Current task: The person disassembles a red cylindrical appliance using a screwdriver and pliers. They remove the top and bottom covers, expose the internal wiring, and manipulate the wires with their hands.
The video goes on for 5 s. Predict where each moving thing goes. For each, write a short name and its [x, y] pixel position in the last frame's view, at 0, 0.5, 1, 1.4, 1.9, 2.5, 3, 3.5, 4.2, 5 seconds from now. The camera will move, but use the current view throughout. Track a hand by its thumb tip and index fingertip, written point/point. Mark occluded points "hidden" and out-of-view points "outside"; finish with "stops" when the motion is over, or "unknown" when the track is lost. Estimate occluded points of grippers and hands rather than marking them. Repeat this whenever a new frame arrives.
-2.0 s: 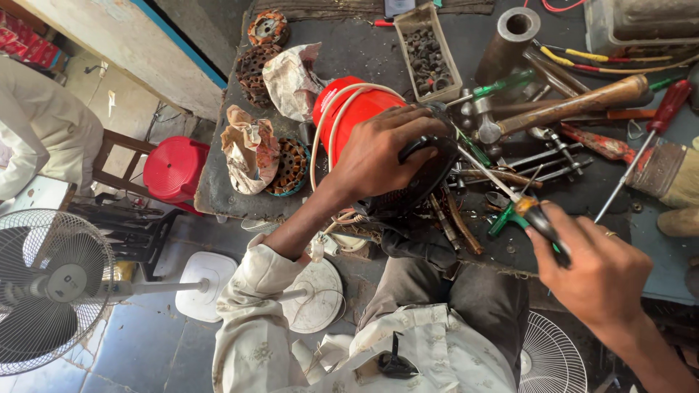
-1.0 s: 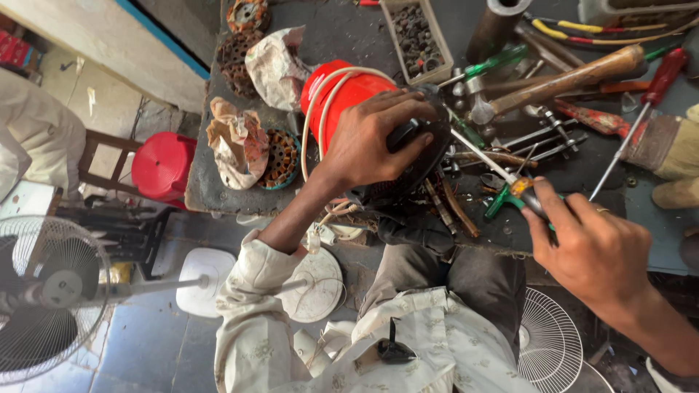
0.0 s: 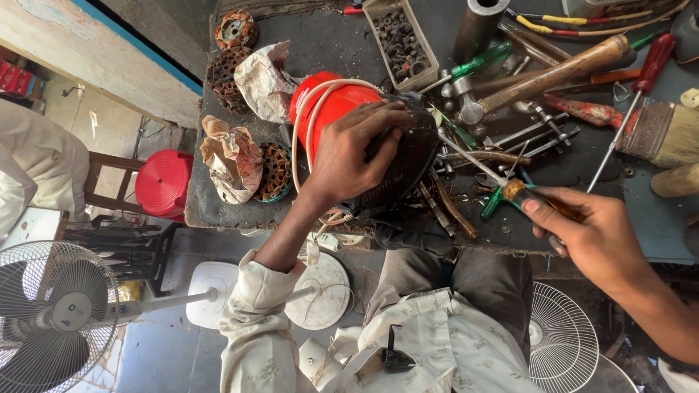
screwdriver with black and amber handle: [514, 190] [514, 188] [511, 188] [510, 176] [523, 191] [518, 187] [525, 180] stops
left hand: [394, 135]/[407, 118] [388, 136]/[403, 120] [387, 134]/[403, 121] [394, 128]/[406, 119] [410, 160]/[408, 142] [401, 155]/[399, 135] [403, 152]/[401, 135] [405, 150]/[404, 130] [403, 151]/[397, 137] [403, 150]/[395, 133]
right hand: [531, 206]/[524, 197] [526, 217]/[531, 188] [521, 206]/[514, 189] [521, 199]/[520, 165] [533, 206]/[526, 180] [531, 191]/[517, 184] [532, 201]/[534, 167] [534, 201]/[542, 176] [524, 202]/[528, 170] [533, 197]/[546, 166]

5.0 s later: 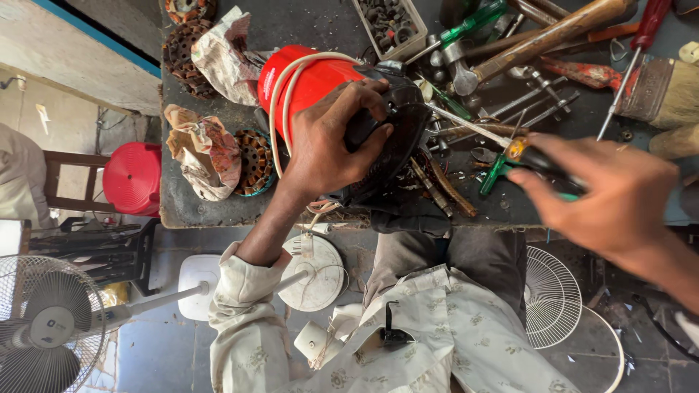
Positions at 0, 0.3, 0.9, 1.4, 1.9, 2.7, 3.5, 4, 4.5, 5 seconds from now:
left hand: [385, 128]/[374, 110] [386, 129]/[376, 113] [385, 130]/[373, 111] [381, 134]/[369, 122] [379, 137]/[367, 127] [378, 132]/[364, 115] [380, 128]/[367, 111] [380, 130]/[366, 114] [380, 126]/[375, 106] [381, 128]/[374, 108]
right hand: [525, 169]/[538, 134] [522, 169]/[520, 156] [535, 159]/[527, 158] [539, 159]/[548, 135] [530, 170]/[538, 148] [527, 166]/[535, 138] [519, 159]/[544, 144] [505, 142]/[509, 122] [477, 133]/[490, 129] [468, 122]/[474, 115]

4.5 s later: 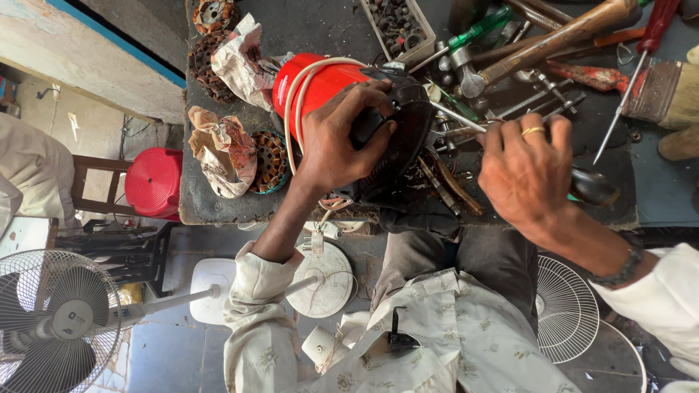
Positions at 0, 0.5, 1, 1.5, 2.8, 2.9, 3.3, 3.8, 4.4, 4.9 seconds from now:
red cylindrical appliance with black base and white cord: [351, 116] [351, 117] [353, 116] [353, 113] [355, 112] [357, 111] [356, 111] [353, 108] [357, 101] [353, 92]
screwdriver with black and amber handle: [518, 146] [522, 144] [528, 139] [528, 143] [541, 140] [549, 141] [554, 149] [643, 95] [553, 136] [519, 174]
left hand: [388, 126]/[383, 107] [389, 128]/[382, 108] [390, 128]/[382, 109] [391, 127]/[382, 110] [388, 126]/[379, 114] [388, 125]/[379, 113] [387, 125]/[378, 111] [388, 122]/[383, 100] [397, 100]/[404, 73] [403, 69]/[408, 53]
right hand: [483, 135]/[496, 131] [474, 125]/[479, 118] [462, 111]/[472, 109] [456, 110]/[458, 96] [468, 116]/[443, 92] [474, 118]/[442, 94] [478, 121]/[443, 96] [590, 104]/[631, 54] [527, 155]/[557, 130] [544, 198]/[565, 179]

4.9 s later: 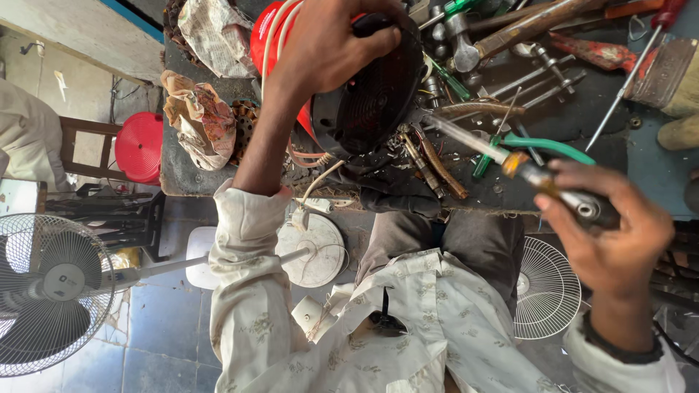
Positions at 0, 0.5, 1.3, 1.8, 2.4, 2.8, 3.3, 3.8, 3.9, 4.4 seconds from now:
screwdriver with black and amber handle: [516, 164] [436, 176] [417, 183] [410, 186] [415, 194] [426, 182] [425, 191] stops
right hand: [541, 191]/[566, 172] [469, 212]/[498, 195] [446, 218]/[467, 202] [439, 228]/[452, 195] [433, 223]/[431, 186] [444, 220]/[446, 180] [439, 217]/[445, 197] [438, 217]/[438, 177] [440, 212]/[437, 172] [434, 212]/[439, 189]

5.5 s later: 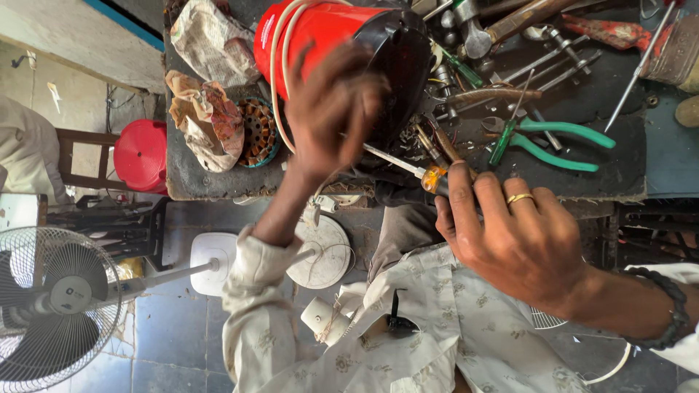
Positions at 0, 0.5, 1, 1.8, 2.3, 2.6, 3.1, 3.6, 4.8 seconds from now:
red cylindrical appliance with black base and white cord: [342, 69] [335, 70] [331, 77] [318, 77] [314, 78] [317, 78] [316, 79] [313, 79] [316, 93]
screwdriver with black and amber handle: [434, 179] [422, 188] [413, 192] [423, 196] [424, 194] [425, 187] [423, 188] [430, 190] [424, 201]
left hand: [374, 88]/[375, 80] [384, 144]/[380, 143] [384, 146]/[374, 139] [381, 151]/[378, 148] [392, 158]/[376, 147] [391, 152]/[376, 143] [389, 150]/[376, 142] [389, 148]/[379, 141] [394, 188]/[395, 172]
right hand: [449, 200]/[465, 165] [446, 227]/[448, 193] [462, 258]/[461, 222] [475, 230]/[498, 201] [469, 237]/[486, 209] [479, 229]/[503, 187] [481, 233]/[505, 193] [481, 238]/[497, 207] [464, 232]/[475, 225]

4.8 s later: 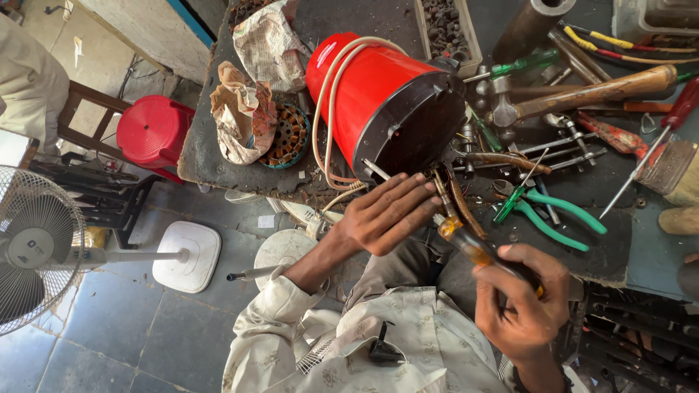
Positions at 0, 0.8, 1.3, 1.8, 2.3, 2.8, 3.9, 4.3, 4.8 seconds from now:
red cylindrical appliance with black base and white cord: [386, 105] [392, 89] [393, 85] [393, 84] [395, 83] [395, 81] [397, 76] [398, 82] [393, 88]
screwdriver with black and amber handle: [449, 227] [490, 218] [460, 219] [477, 221] [482, 219] [467, 220] [473, 207] [466, 205] [452, 219]
left hand: [425, 208]/[433, 193] [375, 125]/[377, 85] [378, 111]/[379, 72] [378, 109]/[380, 72] [379, 106]/[381, 70] [380, 104]/[381, 67] [386, 90]/[387, 53] [381, 100]/[382, 63] [373, 119]/[363, 82]
right hand: [477, 265]/[493, 259] [511, 253]/[538, 250] [482, 246]/[502, 240] [497, 247]/[516, 245] [502, 243]/[523, 242] [492, 245]/[510, 241] [494, 230]/[513, 230] [487, 220]/[498, 215] [461, 244]/[479, 232]

